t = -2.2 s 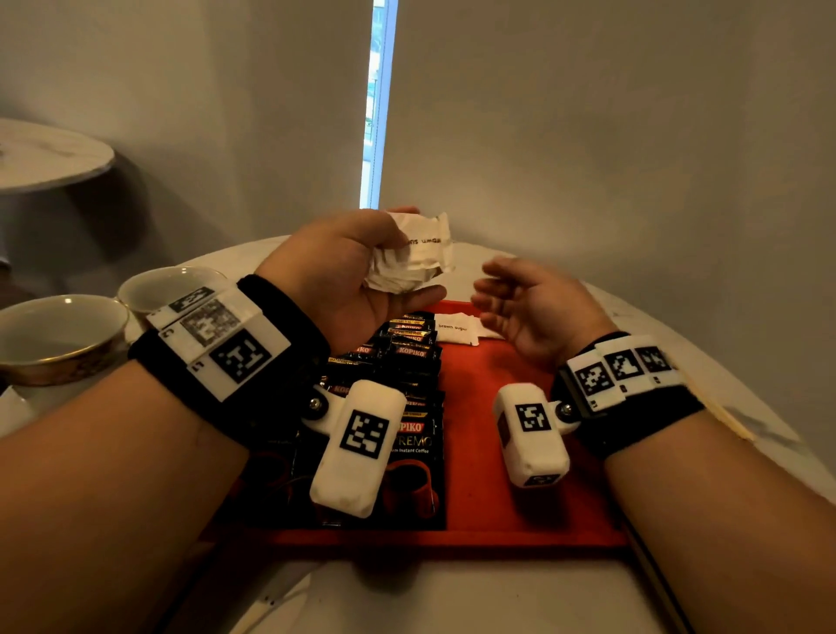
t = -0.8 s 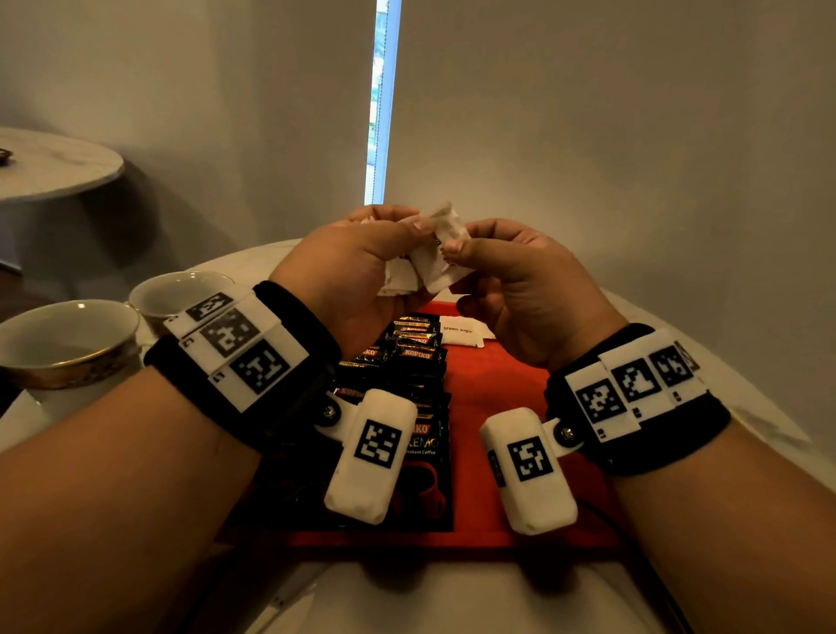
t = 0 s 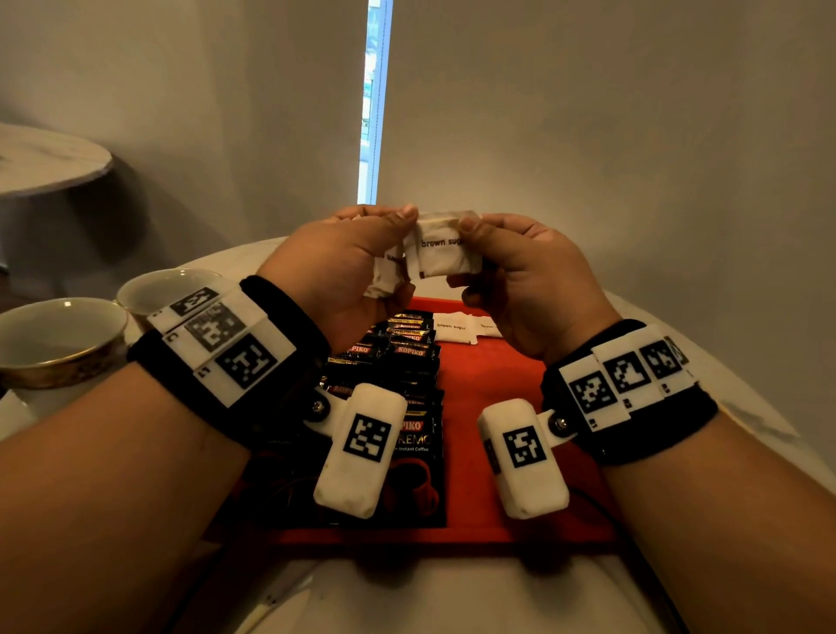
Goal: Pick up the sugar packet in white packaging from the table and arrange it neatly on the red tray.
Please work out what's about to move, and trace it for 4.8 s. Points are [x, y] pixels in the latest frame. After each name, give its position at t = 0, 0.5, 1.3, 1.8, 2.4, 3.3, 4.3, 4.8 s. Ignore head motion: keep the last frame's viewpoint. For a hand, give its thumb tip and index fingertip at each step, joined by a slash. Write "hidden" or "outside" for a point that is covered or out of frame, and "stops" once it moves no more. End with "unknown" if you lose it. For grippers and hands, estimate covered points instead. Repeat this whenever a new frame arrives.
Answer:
white sugar packet: [444, 244] [529, 254] [497, 327] [496, 329] [492, 335] stops
white sugar packet: hidden hidden hidden hidden hidden [433, 242] [454, 260] [448, 256]
left hand: [415, 212]/[407, 220] [402, 204]/[398, 219] [384, 236]/[398, 220] [387, 240]/[402, 227] [384, 239]/[400, 226] [428, 249]/[432, 235] [431, 246]/[437, 243] [427, 235]/[427, 243]
right hand: [462, 223]/[455, 230] [545, 261]/[540, 254] [520, 333]/[505, 322] [521, 332]/[501, 322] [529, 321]/[521, 324] [469, 242]/[462, 254] [456, 249]/[449, 234] [460, 240]/[451, 241]

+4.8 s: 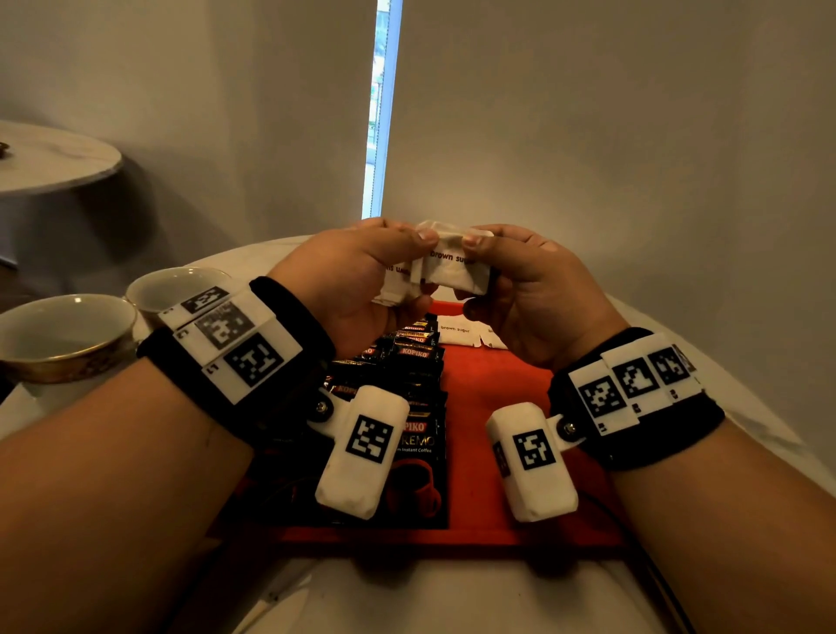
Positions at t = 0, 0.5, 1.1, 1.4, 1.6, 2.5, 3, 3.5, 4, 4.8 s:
bunch of white sugar packets: [396, 284] [390, 272] [387, 268] [391, 271] [390, 272] [391, 273] [389, 269] [406, 284] stops
white sugar packet: [455, 258] [478, 244] [473, 327] [465, 333] stops
white sugar packet: hidden hidden hidden hidden hidden hidden hidden [437, 254] [449, 245] [454, 247]
left hand: [434, 237]/[433, 245] [423, 223]/[426, 236] [405, 235]/[422, 232] [408, 241]/[427, 233] [407, 244]/[426, 234] [403, 246]/[424, 237] [386, 242]/[424, 232] [431, 253]/[440, 254] [427, 246]/[439, 244] [425, 254]/[437, 238]
right hand: [466, 242]/[458, 243] [492, 234]/[488, 239] [491, 336]/[485, 322] [488, 342]/[474, 327] [486, 340]/[470, 324] [488, 343]/[480, 330] [478, 313]/[474, 320] [490, 239]/[472, 266] [454, 264]/[458, 260] [464, 251]/[459, 237]

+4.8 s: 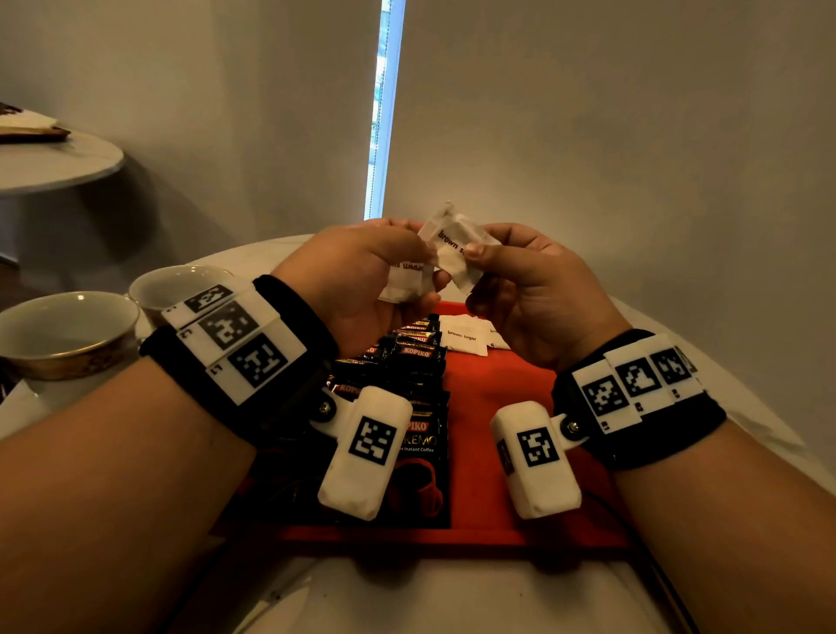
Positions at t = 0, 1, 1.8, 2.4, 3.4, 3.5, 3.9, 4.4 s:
white sugar packet: [458, 247] [512, 243] [512, 335] [510, 338] stops
white sugar packet: hidden hidden hidden hidden [446, 252] [446, 247] [453, 242] [485, 253]
left hand: [429, 253]/[441, 238] [430, 230]/[429, 245] [428, 234]/[433, 242] [420, 243]/[436, 239] [437, 258]/[442, 252] [438, 250]/[442, 242] [439, 234]/[440, 237] [451, 242]/[439, 246]
right hand: [468, 251]/[464, 237] [538, 224]/[524, 235] [534, 337]/[518, 333] [530, 340]/[515, 335] [523, 248]/[513, 265] [517, 215]/[494, 249] [460, 261]/[454, 256] [479, 249]/[473, 238]

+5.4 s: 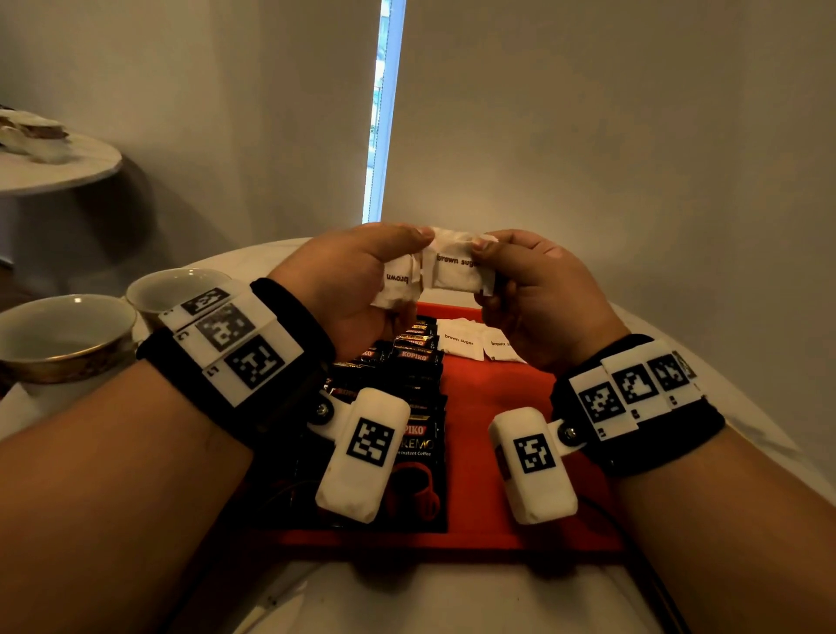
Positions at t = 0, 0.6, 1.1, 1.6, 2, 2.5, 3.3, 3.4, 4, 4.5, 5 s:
white sugar packet: [458, 261] [467, 338] [462, 342] stops
white sugar packet: hidden hidden hidden hidden [428, 272] [441, 246] [464, 260] [463, 257] [451, 264] [532, 260] [516, 343]
left hand: [429, 236]/[433, 242] [396, 259]/[416, 243] [398, 262]/[420, 245] [394, 267]/[422, 248] [423, 272]/[442, 249] [441, 249]/[434, 240] [452, 251]/[448, 249] [443, 254]/[440, 248] [425, 233]/[424, 245] [401, 254]/[421, 234] [396, 260]/[407, 242]
right hand: [474, 246]/[470, 254] [489, 337]/[480, 339] [484, 344]/[473, 331] [488, 338]/[477, 319] [491, 281]/[483, 278] [445, 263]/[451, 258] [454, 260]/[447, 244] [451, 256]/[442, 244] [470, 239]/[461, 250] [543, 252]/[536, 250] [520, 332]/[516, 336]

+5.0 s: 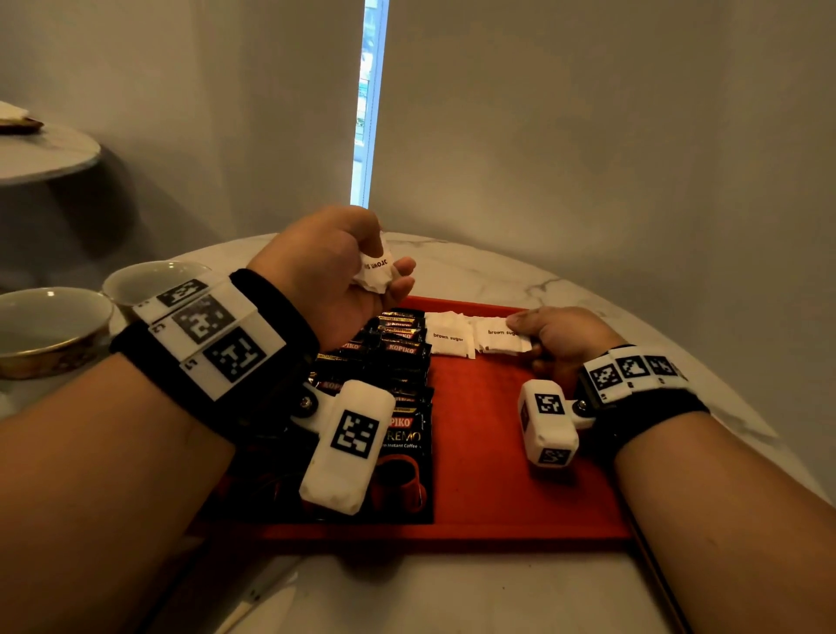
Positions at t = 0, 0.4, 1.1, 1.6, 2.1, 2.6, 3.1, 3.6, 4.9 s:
bunch of white sugar packets: [375, 268] [377, 272] [398, 268] [407, 270] [405, 268] hidden hidden hidden hidden
white sugar packet: hidden hidden [403, 265] [418, 262] [427, 257] [435, 248] [453, 263] [441, 259] [456, 340]
white sugar packet: hidden hidden hidden hidden hidden [382, 274] [387, 280] [384, 282] [378, 256]
left hand: [380, 251]/[392, 233] [381, 253]/[389, 238] [406, 248]/[406, 228] [424, 247]/[407, 233] [428, 238]/[409, 231] [420, 229]/[411, 234] [432, 246]/[435, 242] [426, 239]/[427, 239] [374, 246]/[385, 229]
right hand: [508, 324]/[504, 328] [507, 330]/[502, 333] [505, 316]/[509, 330] [520, 289]/[516, 310] [457, 238]/[447, 258] [452, 256]/[451, 254] [445, 255]/[440, 244] [453, 250]/[451, 246] [469, 328]/[455, 326]

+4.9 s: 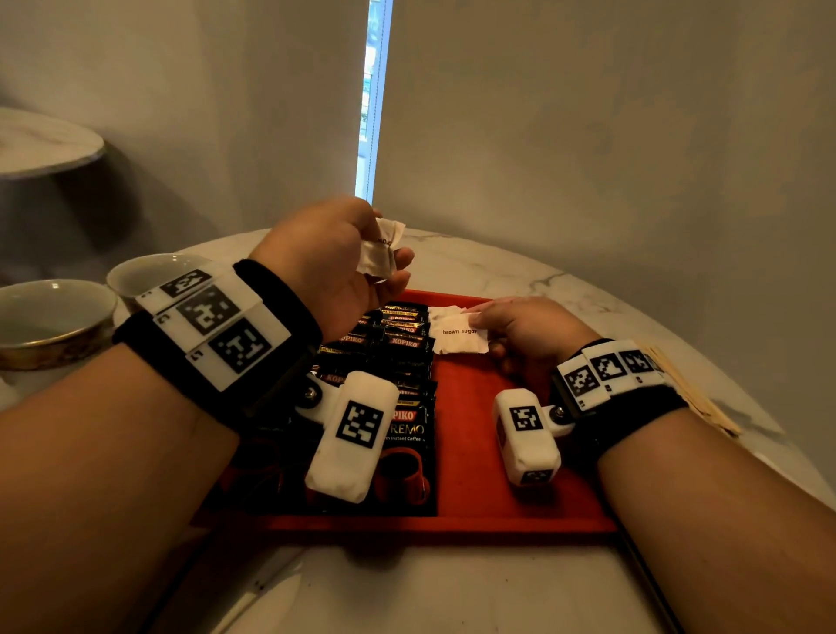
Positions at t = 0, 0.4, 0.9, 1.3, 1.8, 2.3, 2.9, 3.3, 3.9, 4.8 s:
white sugar packet: [381, 248] [388, 249] [402, 244] [407, 246] [424, 245] [446, 242] [444, 258] [444, 264] [517, 293] [504, 341]
left hand: [377, 238]/[389, 220] [386, 245]/[399, 215] [399, 235]/[412, 218] [401, 236]/[412, 221] [409, 231]/[420, 221] [426, 240]/[426, 223] [425, 234]/[421, 225] [433, 236]/[429, 234] [422, 213]/[433, 233] [422, 215]/[433, 235]
right hand: [472, 322]/[459, 320] [471, 321]/[458, 319] [470, 321]/[459, 319] [473, 314]/[472, 321] [486, 225]/[471, 253] [459, 243]/[457, 243] [442, 257]/[440, 242] [459, 243]/[453, 237] [524, 277]/[520, 267] [500, 329]/[497, 321]

